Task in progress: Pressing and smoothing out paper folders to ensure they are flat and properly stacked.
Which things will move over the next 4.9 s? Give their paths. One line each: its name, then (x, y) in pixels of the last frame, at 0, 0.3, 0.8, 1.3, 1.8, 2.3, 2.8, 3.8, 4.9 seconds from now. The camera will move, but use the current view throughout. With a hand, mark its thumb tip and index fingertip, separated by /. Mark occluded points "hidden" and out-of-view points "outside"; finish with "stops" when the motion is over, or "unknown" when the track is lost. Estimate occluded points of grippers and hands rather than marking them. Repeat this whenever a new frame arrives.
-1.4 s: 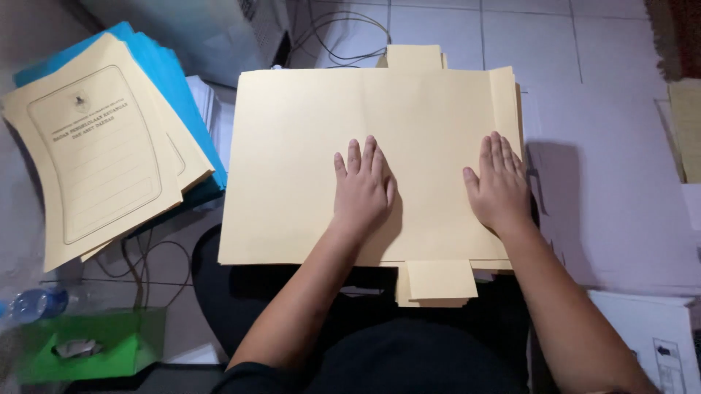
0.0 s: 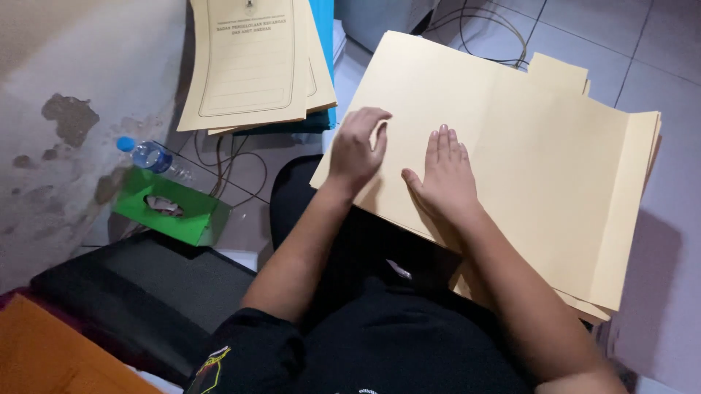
cream folder with printed cover: (250, 49) (250, 49) (252, 52) (389, 106) (557, 187) (542, 180) (538, 179) (480, 164) (472, 156)
left hand: (385, 128)/(393, 118) (301, 125)/(293, 115) (300, 114)/(294, 111) (461, 166)/(468, 155) (482, 160)/(485, 146) (475, 173)/(483, 137) (469, 187)/(480, 145) (445, 152)/(458, 147) (458, 136)/(467, 111)
right hand: (404, 170)/(434, 137) (398, 168)/(428, 136) (397, 167)/(427, 137) (498, 145)/(449, 138) (600, 240)/(620, 206) (594, 232)/(618, 204) (585, 231)/(624, 204) (454, 185)/(466, 157) (457, 189)/(468, 151)

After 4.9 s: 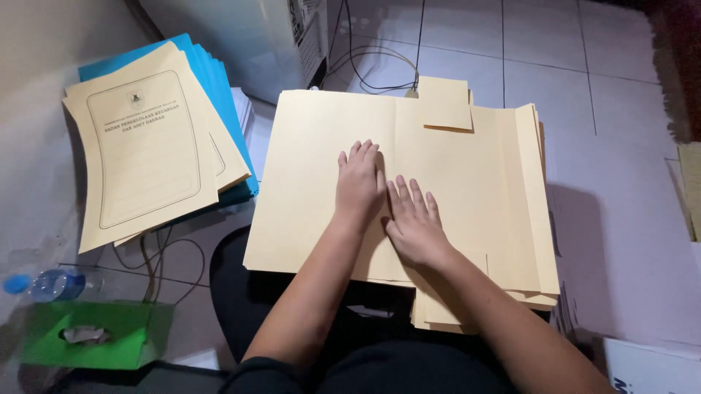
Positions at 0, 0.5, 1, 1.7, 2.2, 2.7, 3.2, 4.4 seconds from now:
left hand: (377, 172)/(377, 148) (372, 168)/(368, 144) (388, 169)/(371, 146) (396, 173)/(371, 144) (393, 170)/(372, 140) (398, 177)/(374, 145) (400, 182)/(377, 147) (390, 166)/(372, 140)
right hand: (390, 224)/(389, 185) (367, 113)/(381, 95) (419, 166)/(437, 146) (490, 176)/(512, 154) (483, 128)/(496, 107) (469, 258)/(471, 203) (433, 295)/(435, 233) (458, 127)/(480, 112)

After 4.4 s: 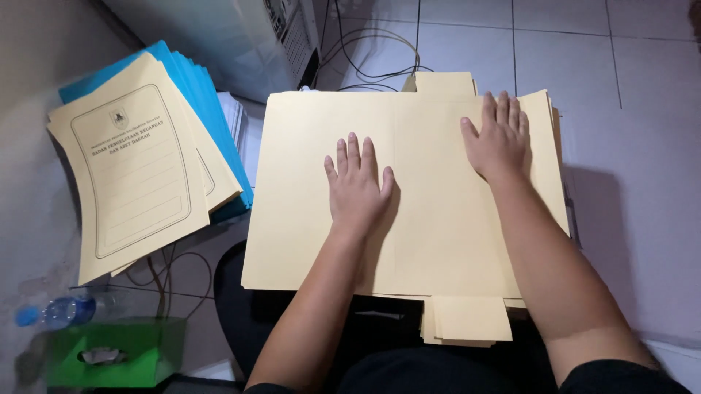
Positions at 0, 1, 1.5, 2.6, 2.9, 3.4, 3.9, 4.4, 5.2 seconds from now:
cream folder with printed cover: (403, 195) (322, 182) stops
cream folder with printed cover: (129, 170) (129, 170) (129, 170) (147, 176) (340, 209) (473, 199) (463, 195) (465, 199) (461, 203)
left hand: (389, 170)/(368, 141) (414, 140)/(403, 110) (421, 199)/(411, 166) (189, 219)/(186, 211) (429, 289)/(432, 284) (394, 217)/(402, 196) (406, 222)/(394, 186) stops
right hand: (463, 119)/(488, 99) (502, 171)/(530, 144) (497, 173)/(527, 144) (340, 244)/(342, 206) (415, 235)/(404, 200) (544, 246)/(556, 211) (534, 240)/(547, 205) (540, 241)/(552, 210) (553, 238)/(523, 197)

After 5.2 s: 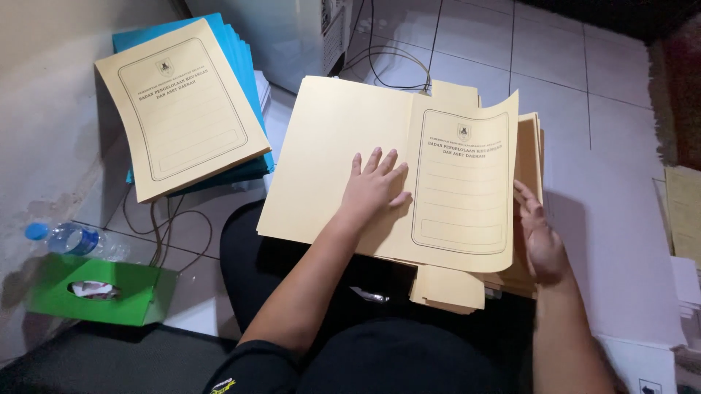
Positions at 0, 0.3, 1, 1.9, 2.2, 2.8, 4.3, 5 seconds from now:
cream folder with printed cover: (462, 184) (462, 148) (414, 185) (416, 177) (411, 175) (406, 181) (407, 179) (408, 175)
left hand: (409, 197)/(406, 166) (400, 185)/(406, 164) (292, 198)/(288, 196) (415, 175)/(407, 151) stops
right hand: (537, 209)/(515, 180) (425, 201)/(424, 176) (395, 238)/(395, 203) (471, 220)/(478, 195) (495, 243)/(513, 211) (538, 228)/(530, 206) (474, 250)/(483, 195) (426, 180)/(446, 144)

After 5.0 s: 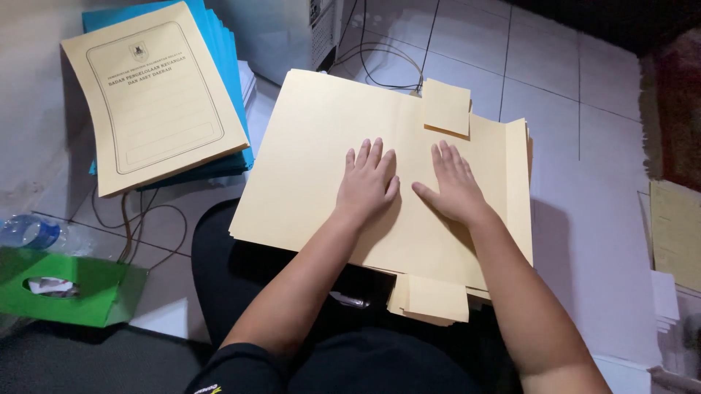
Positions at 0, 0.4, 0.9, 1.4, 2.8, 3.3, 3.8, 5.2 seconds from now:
cream folder with printed cover: (154, 96) (154, 96) (154, 96) (154, 96) (154, 96) (154, 96) (157, 93) (280, 118)
left hand: (398, 180)/(392, 153) (393, 177)/(391, 152) (395, 176)/(391, 152) (394, 170)/(383, 144) (372, 244)/(387, 221) (250, 153)/(252, 134) (242, 135)/(235, 135) (307, 174)/(319, 146)
right hand: (411, 185)/(433, 149) (412, 110)/(435, 103) (443, 109)/(461, 100) (478, 188)/(507, 174) (427, 194)/(461, 173) (331, 210)/(360, 171) (329, 211)/(356, 171) (399, 177)/(378, 170)

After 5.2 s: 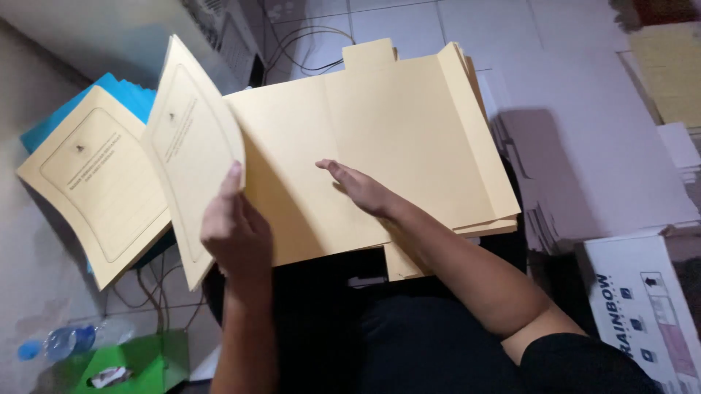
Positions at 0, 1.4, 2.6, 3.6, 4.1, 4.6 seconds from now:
cream folder with printed cover: (195, 159) (401, 150) (400, 150) (381, 134) (339, 166) (337, 164)
left hand: (237, 199)/(236, 169) (345, 178)/(339, 147) (345, 181)/(340, 150) (338, 175)/(341, 151) (319, 181)/(313, 156) (399, 303)/(412, 291)
right hand: (332, 160)/(319, 160) (465, 165)/(468, 122) (483, 155)/(479, 135) (383, 177)/(384, 136) (347, 204)/(338, 168) (337, 204)/(336, 169)

